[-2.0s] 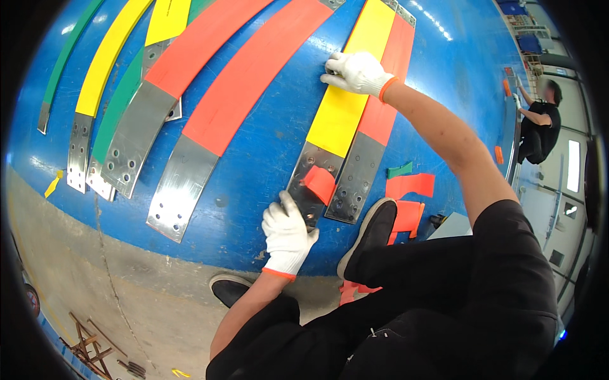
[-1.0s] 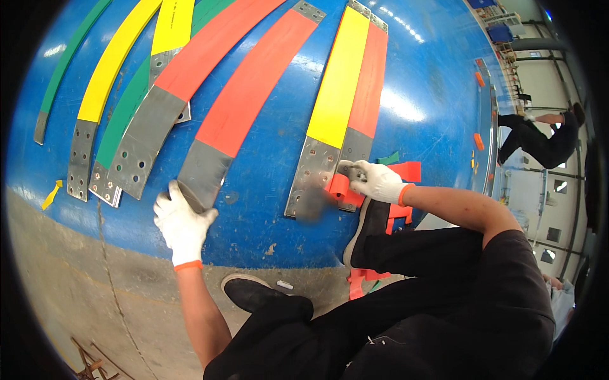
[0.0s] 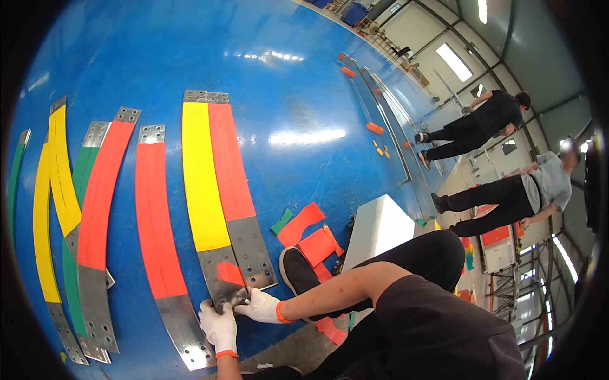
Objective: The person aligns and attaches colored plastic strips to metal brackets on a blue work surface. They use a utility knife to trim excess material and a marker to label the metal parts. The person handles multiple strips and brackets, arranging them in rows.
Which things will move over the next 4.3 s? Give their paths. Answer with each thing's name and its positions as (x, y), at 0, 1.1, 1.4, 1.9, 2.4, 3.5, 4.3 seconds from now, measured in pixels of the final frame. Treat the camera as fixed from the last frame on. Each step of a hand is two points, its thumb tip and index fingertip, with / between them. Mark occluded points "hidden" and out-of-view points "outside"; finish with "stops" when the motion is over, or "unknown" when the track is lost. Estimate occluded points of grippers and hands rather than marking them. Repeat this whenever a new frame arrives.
yellow-sleeved metal busbar: (204, 199) (195, 193) (197, 208) (172, 238) (170, 244) (167, 249) (168, 263)
black and white marker pen: hidden hidden (221, 198) (200, 201) (179, 204) (171, 259) (174, 270)
left hand: (226, 306)/(209, 303) (222, 297)/(214, 294) (234, 328)/(230, 327) (206, 351)/(206, 355) (195, 357)/(179, 366) (207, 351)/(211, 360) (209, 355)/(213, 359)
right hand: (236, 308)/(242, 295) (199, 171)/(194, 178) (201, 199)/(198, 199) (171, 233)/(170, 235) (176, 223)/(178, 211) (179, 246)/(152, 256) (181, 258)/(155, 268)

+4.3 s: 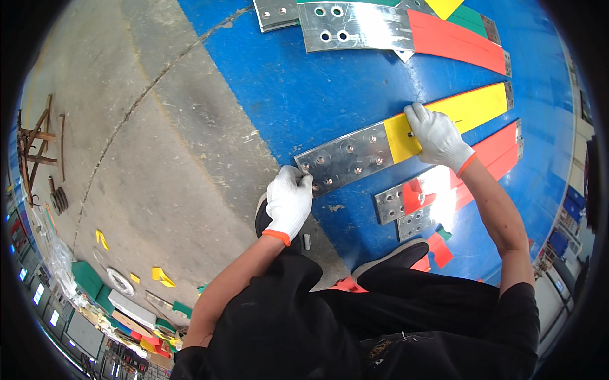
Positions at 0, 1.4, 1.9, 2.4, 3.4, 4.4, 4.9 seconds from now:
black and white marker pen: (412, 134) (422, 136) (354, 190) (320, 190) (329, 220) (343, 209) (339, 202)
left hand: (306, 173)/(299, 177) (310, 192)/(298, 146) (310, 200)/(288, 154) (309, 193)/(292, 145) (313, 197)/(296, 145) (310, 193)/(300, 150) (310, 194)/(299, 149)
right hand: (427, 144)/(412, 111) (412, 138)/(406, 113) (343, 193)/(347, 180) (316, 196)/(314, 183) (323, 226)/(323, 213) (338, 215)/(338, 203) (335, 208)/(333, 195)

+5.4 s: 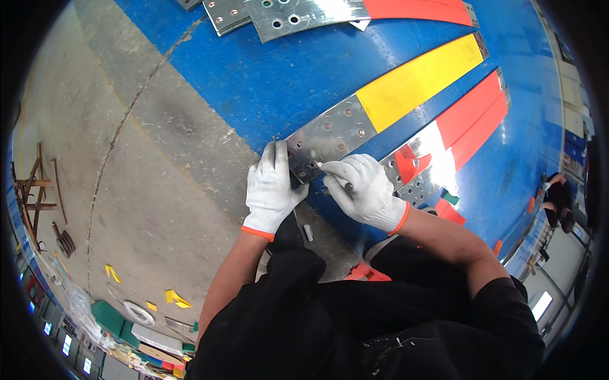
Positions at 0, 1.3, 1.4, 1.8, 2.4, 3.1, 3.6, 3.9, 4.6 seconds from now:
black and white marker pen: (335, 177) (352, 146) (352, 144) (347, 141) (358, 142) (368, 110) (384, 154) (380, 140) (357, 168)
right hand: (328, 180)/(324, 167) (343, 149)/(343, 135) (345, 148)/(344, 134) (340, 144)/(339, 131) (353, 141)/(348, 129) (359, 114)/(354, 107) (378, 158)/(378, 145) (370, 146)/(372, 133) (352, 170)/(351, 158)

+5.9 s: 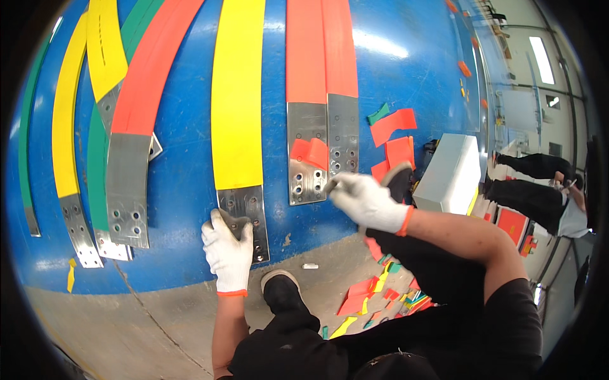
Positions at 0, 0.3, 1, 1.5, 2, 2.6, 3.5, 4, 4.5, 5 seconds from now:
yellow-sleeved metal busbar: (237, 119) (238, 123) (237, 94) (223, 96) (232, 89) (246, 71) (265, 64) (270, 62) (273, 66) (269, 67)
red-sleeved metal busbar: (145, 81) (145, 81) (145, 81) (145, 81) (145, 81) (145, 81) (153, 69) (197, 65) (197, 71) (197, 71)
curled red sleeve scrap: (309, 153) (312, 154) (354, 218) (362, 228) (369, 237) stops
left hand: (246, 228)/(214, 212) (245, 228)/(207, 205) (225, 224)/(197, 206) (193, 193)/(177, 185) (232, 119)/(216, 121) (231, 110)/(221, 108) (154, 222)/(111, 175) (227, 208)/(181, 170) (260, 203)/(242, 188) (260, 197)/(241, 189)
right hand: (332, 200)/(327, 191) (322, 180)/(327, 140) (355, 231)/(360, 225) (329, 223)/(324, 217) (267, 243)/(282, 247) (260, 243)/(262, 250) (284, 192)/(301, 191) (282, 196)/(295, 198) (278, 201)/(292, 199) (275, 199)/(289, 197)

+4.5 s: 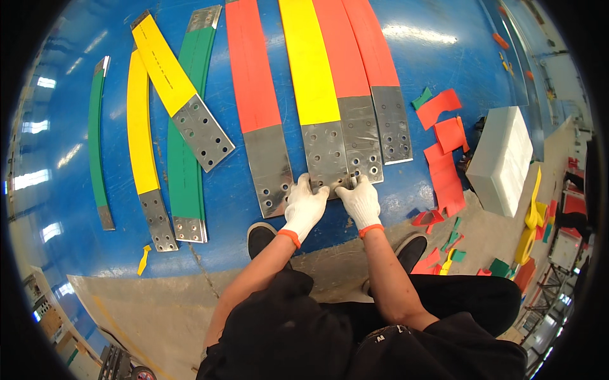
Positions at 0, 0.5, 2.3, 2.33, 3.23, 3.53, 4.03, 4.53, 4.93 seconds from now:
yellow-sleeved metal busbar: (313, 71) (311, 74) (259, 88) (259, 89) (256, 99) (258, 107) (260, 111) stops
left hand: (323, 188)/(307, 178) (323, 183)/(306, 179) (251, 84)/(255, 84) (252, 85)/(255, 86) (279, 219)/(253, 200) (282, 221)/(257, 201) (284, 221)/(259, 201) (277, 223)/(261, 207) (278, 221)/(264, 207)
right hand: (339, 186)/(353, 185) (337, 185)/(350, 183) (292, 214)/(294, 211) (292, 213)/(295, 211) (297, 215)/(304, 200) stops

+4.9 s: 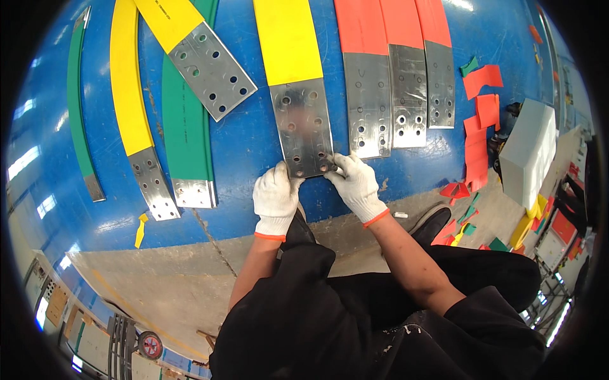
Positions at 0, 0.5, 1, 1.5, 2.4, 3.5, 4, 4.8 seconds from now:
black and white marker pen: hidden hidden hidden hidden hidden (316, 176) (315, 168) (323, 197)
right hand: (327, 172)/(330, 158) (326, 171)/(330, 156) (326, 172)/(331, 157) (328, 171)/(331, 161) (367, 138)/(357, 129) (311, 185)/(309, 169) (311, 174)/(307, 163) (319, 205)/(317, 191)

